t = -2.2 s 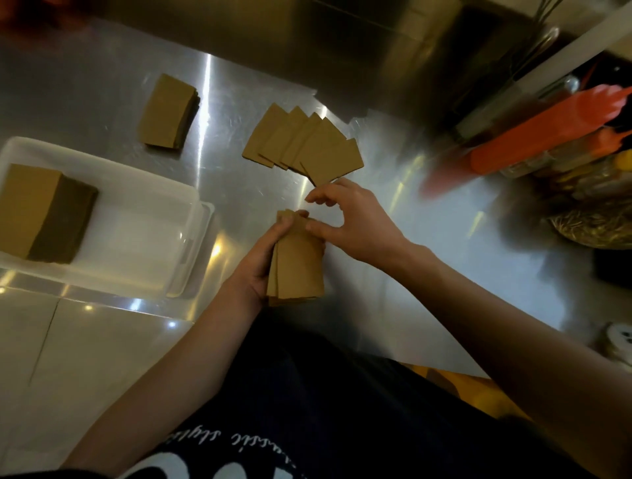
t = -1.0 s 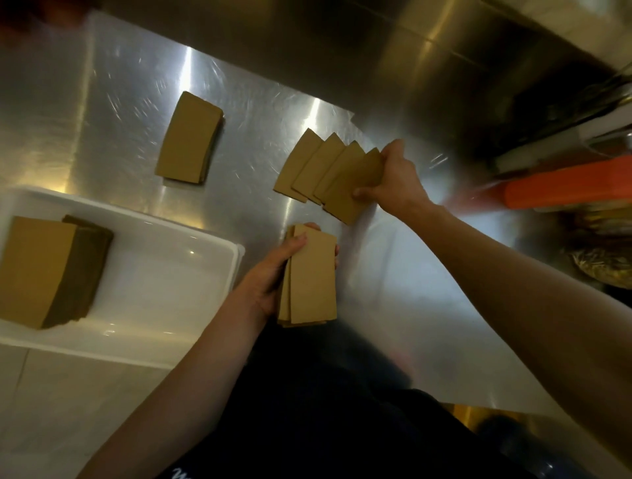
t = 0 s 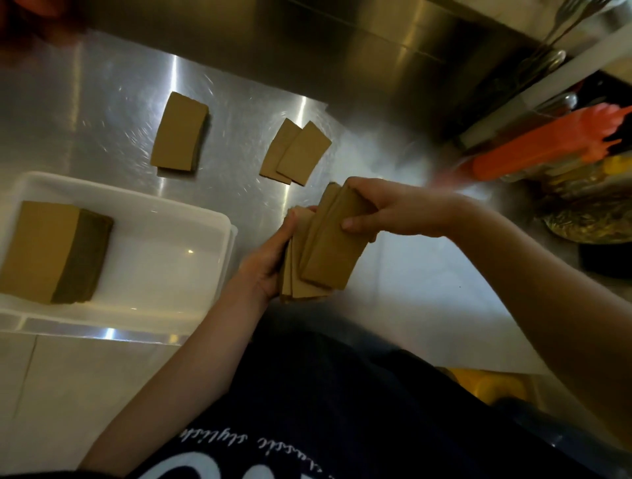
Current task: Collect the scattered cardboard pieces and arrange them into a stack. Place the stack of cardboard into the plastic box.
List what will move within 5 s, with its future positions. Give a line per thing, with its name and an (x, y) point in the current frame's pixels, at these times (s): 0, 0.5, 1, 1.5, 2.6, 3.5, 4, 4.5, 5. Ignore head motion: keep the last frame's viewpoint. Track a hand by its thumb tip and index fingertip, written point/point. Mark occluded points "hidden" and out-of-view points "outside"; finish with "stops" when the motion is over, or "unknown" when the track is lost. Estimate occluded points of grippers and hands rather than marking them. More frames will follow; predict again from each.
main stack of brown cardboard sleeves: (297, 257) (296, 266) (292, 262) (284, 245) (248, 232) (247, 271) (272, 271) (324, 271) (310, 249)
bunch of several brown cardboard sleeves: (336, 237) (310, 268) hidden hidden hidden hidden hidden hidden hidden
pair of brown cardboard sleeves: (295, 152) (295, 152) (295, 152) (292, 152) (305, 140) (251, 273) hidden hidden hidden
left hand: (306, 217)/(326, 219) (295, 247)/(318, 235) (284, 234)/(314, 208) (260, 217)/(289, 197) (221, 199)/(257, 176) (229, 246)/(255, 209) (263, 233)/(260, 223) (327, 270)/(284, 234) (305, 242)/(289, 212)
right hand: (340, 223)/(334, 202) (303, 249)/(302, 206) (326, 160)/(330, 146) (296, 165)/(327, 138) (323, 137)/(321, 116) (256, 246)/(269, 215) (297, 252)/(290, 247) (355, 249)/(341, 230) (339, 228)/(318, 203)

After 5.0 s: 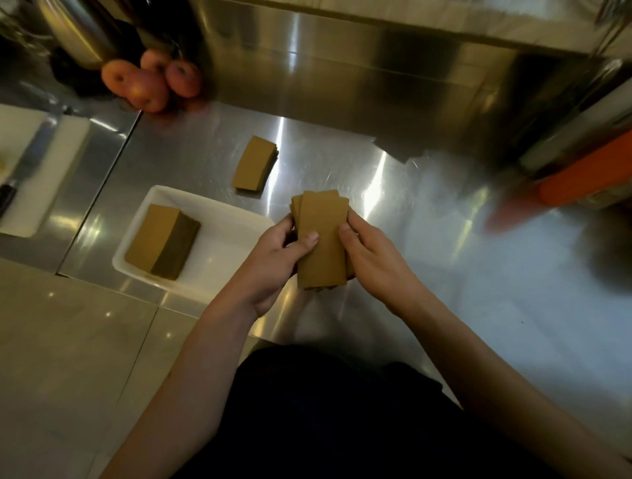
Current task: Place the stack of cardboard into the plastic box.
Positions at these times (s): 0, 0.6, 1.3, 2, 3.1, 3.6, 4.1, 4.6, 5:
main stack of brown cardboard sleeves: (322, 239) (227, 163) (247, 150) (253, 150) (304, 190) (378, 232) (398, 250) stops
left hand: (316, 231)/(311, 211) (220, 149)/(220, 134) (239, 140)/(244, 129) (252, 142)/(260, 132) (297, 192)/(301, 176) (377, 261)/(371, 211) (397, 283)/(382, 212) (393, 282)/(378, 218) (394, 275)/(381, 214)
right hand: (342, 218)/(330, 200) (239, 158)/(231, 152) (248, 148)/(250, 149) (255, 144)/(255, 142) (304, 195)/(318, 181) (374, 263)/(391, 214) (386, 280)/(415, 221) (391, 282)/(416, 224) (388, 278)/(405, 228)

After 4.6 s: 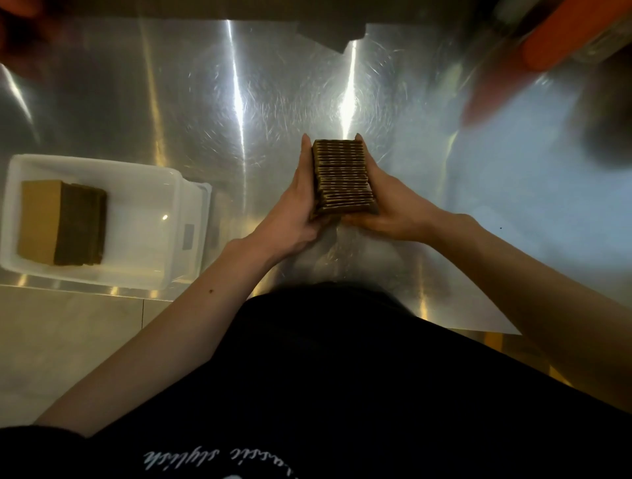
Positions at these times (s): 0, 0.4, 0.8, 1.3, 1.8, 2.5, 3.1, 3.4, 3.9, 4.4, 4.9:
left hand: (342, 215)/(307, 137) (341, 207)/(308, 131) (343, 215)/(313, 135) (337, 209)/(306, 141) (331, 208)/(310, 139) (338, 206)/(314, 139) (347, 206)/(316, 143) (346, 210)/(316, 146) (342, 211)/(313, 148) (346, 202)/(332, 152) (337, 230)/(319, 171)
right hand: (338, 216)/(359, 135) (335, 212)/(348, 144) (337, 217)/(350, 143) (341, 211)/(348, 147) (341, 210)/(348, 147) (339, 210)/(352, 147) (345, 210)/(353, 150) (345, 211)/(348, 156) (343, 212)/(345, 163) (342, 208)/(352, 150) (343, 222)/(338, 166)

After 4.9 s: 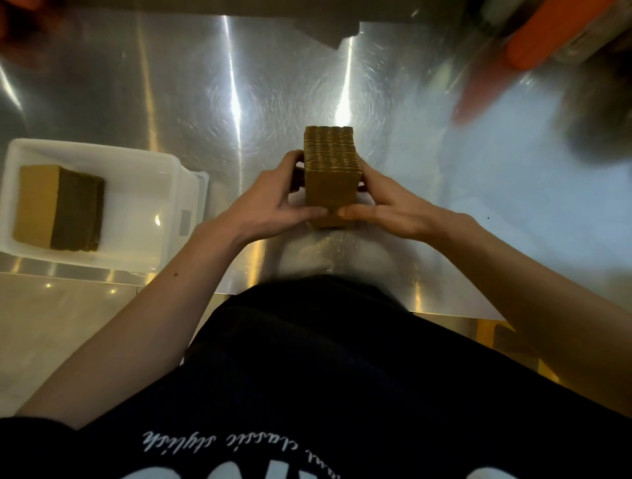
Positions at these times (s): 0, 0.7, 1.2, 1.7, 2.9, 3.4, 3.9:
main stack of brown cardboard sleeves: (331, 175) (253, 182) (118, 198) (113, 207) (155, 211) (160, 209) (159, 206)
left hand: (331, 214)/(314, 158) (234, 199)/(243, 177) (83, 210)/(132, 196) (86, 208)/(130, 198) (150, 211)/(168, 207) (153, 206)/(166, 194) (158, 201)/(169, 191)
right hand: (337, 207)/(332, 153) (257, 194)/(269, 174) (117, 213)/(125, 210) (92, 206)/(125, 187) (151, 204)/(175, 191) (157, 208)/(179, 189) (160, 203)/(178, 186)

